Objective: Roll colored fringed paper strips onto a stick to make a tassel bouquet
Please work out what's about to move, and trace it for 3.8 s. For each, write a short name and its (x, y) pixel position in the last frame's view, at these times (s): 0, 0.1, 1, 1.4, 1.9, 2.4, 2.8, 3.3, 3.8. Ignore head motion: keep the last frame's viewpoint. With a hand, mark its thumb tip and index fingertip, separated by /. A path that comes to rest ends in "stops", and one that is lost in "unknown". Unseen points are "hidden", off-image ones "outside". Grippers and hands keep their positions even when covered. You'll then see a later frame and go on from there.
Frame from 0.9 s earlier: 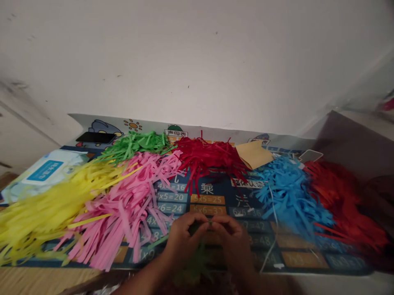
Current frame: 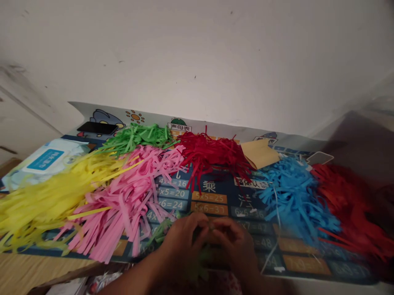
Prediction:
green fringed paper tassel: (200, 258) (198, 265) (197, 267) (208, 253) (212, 247) (212, 243) (200, 245) (217, 265) (198, 256)
white string: (279, 229) (279, 229) (279, 229) (279, 229) (279, 229) (279, 229) (282, 238) (260, 235) (221, 231)
left hand: (206, 230)/(207, 229) (207, 233)/(211, 233) (211, 243)/(218, 246) (215, 236)/(219, 238) (221, 230)/(223, 231) (212, 231)/(213, 236) (216, 243)/(211, 248) (230, 239)/(228, 244) (207, 222)/(202, 219)
right hand: (213, 231)/(212, 227) (213, 233)/(211, 229) (220, 239)/(219, 246) (221, 234)/(220, 241) (225, 228)/(225, 235) (222, 230)/(221, 235) (272, 191)/(272, 193) (241, 219)/(231, 218) (219, 232)/(209, 243)

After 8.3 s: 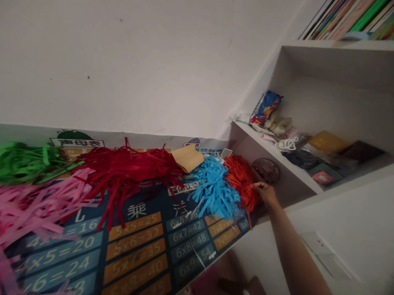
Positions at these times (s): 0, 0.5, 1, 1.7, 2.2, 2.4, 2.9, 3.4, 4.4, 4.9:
orange fringed paper strip: (247, 190) (250, 180) (222, 186) (140, 221) outside (128, 254) (138, 271) (133, 256) (141, 246) (130, 249)
right hand: (251, 182)/(252, 186) (258, 165)/(258, 168) (200, 165)/(206, 168) (92, 287)/(105, 246) outside (172, 209)/(156, 210) (149, 272)/(136, 265) (150, 236)/(153, 238) (161, 235)/(153, 227) (149, 253)/(144, 251)

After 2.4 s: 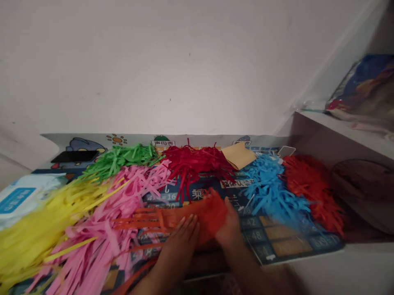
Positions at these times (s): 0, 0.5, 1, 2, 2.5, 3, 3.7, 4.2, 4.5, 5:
orange fringed paper strip: (197, 218) (202, 234) (198, 222) (204, 217) (197, 217) (195, 213) (195, 215) (198, 210) stops
left hand: (186, 239)/(199, 225) (190, 243)/(200, 234) (185, 217)/(183, 220) (190, 224)/(189, 227) (187, 223)/(191, 220) (183, 214)/(184, 219) (182, 211)/(180, 215) (191, 216)/(191, 216) (184, 213)/(189, 215) (184, 209)/(182, 215)
right hand: (228, 193)/(214, 191) (210, 238)/(201, 230) (209, 213)/(211, 216) (218, 213)/(211, 205) (210, 225)/(206, 222) (208, 212)/(210, 216) (206, 209)/(211, 211) (204, 212)/(205, 213) (205, 213)/(205, 215) (208, 207)/(210, 209)

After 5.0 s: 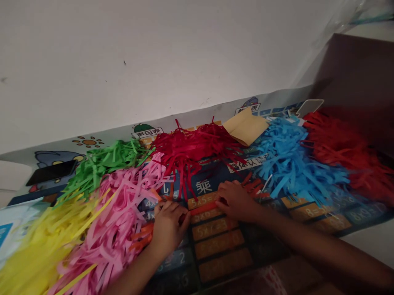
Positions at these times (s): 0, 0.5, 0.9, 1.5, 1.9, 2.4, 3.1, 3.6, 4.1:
orange fringed paper strip: (203, 209) (203, 209) (203, 209) (202, 212) (205, 211) (205, 208) (216, 284) (225, 284) hidden
left hand: (189, 211)/(187, 217) (194, 217)/(200, 215) (197, 215)/(198, 215) (191, 217)/(194, 218) (191, 213)/(191, 217) (199, 210)/(202, 211) (202, 258)/(208, 253) (215, 253)/(223, 247) unknown
right hand: (216, 201)/(220, 202) (214, 211)/(213, 211) (212, 206)/(213, 207) (213, 208)/(214, 209) (218, 202)/(221, 205) (213, 204)/(217, 206) (210, 257)/(215, 254) (215, 244)/(221, 244) (255, 166)/(250, 165)

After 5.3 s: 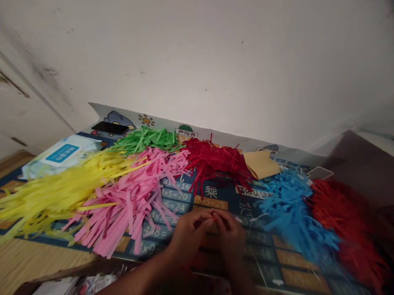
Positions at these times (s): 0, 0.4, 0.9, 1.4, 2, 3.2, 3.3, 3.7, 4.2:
orange fringed paper strip: (206, 234) (205, 243) (204, 247) (191, 254) (187, 260) (199, 239) (200, 245) (209, 258) (200, 275)
white string: (258, 265) (258, 265) (258, 265) (258, 265) (258, 265) hidden hidden (244, 229) (220, 239)
left hand: (211, 219)/(215, 222) (212, 220)/(217, 223) (213, 220)/(218, 222) (213, 225)/(214, 223) (215, 230)/(215, 231) (210, 234)/(209, 239) (213, 234)/(212, 237) (223, 237)/(221, 240) (222, 254)/(219, 262)
right hand: (215, 214)/(213, 212) (214, 218)/(211, 213) (221, 220)/(218, 219) (215, 224)/(216, 223) (217, 230)/(218, 233) (242, 229)/(242, 227) (251, 228)/(253, 228) (249, 230)/(242, 232) (238, 214)/(237, 213)

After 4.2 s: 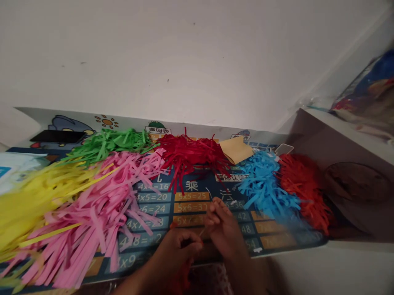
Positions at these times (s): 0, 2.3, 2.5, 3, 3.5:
orange fringed paper strip: (180, 275) hidden hidden hidden (153, 287)
blue fringed paper strip: hidden (260, 186) (261, 187) (292, 170) (202, 177)
white string: (204, 230) (220, 226) stops
right hand: (213, 204)/(213, 203) (257, 172)/(262, 173) (258, 173)/(263, 174) (315, 134)/(315, 139) (204, 169)/(203, 171)

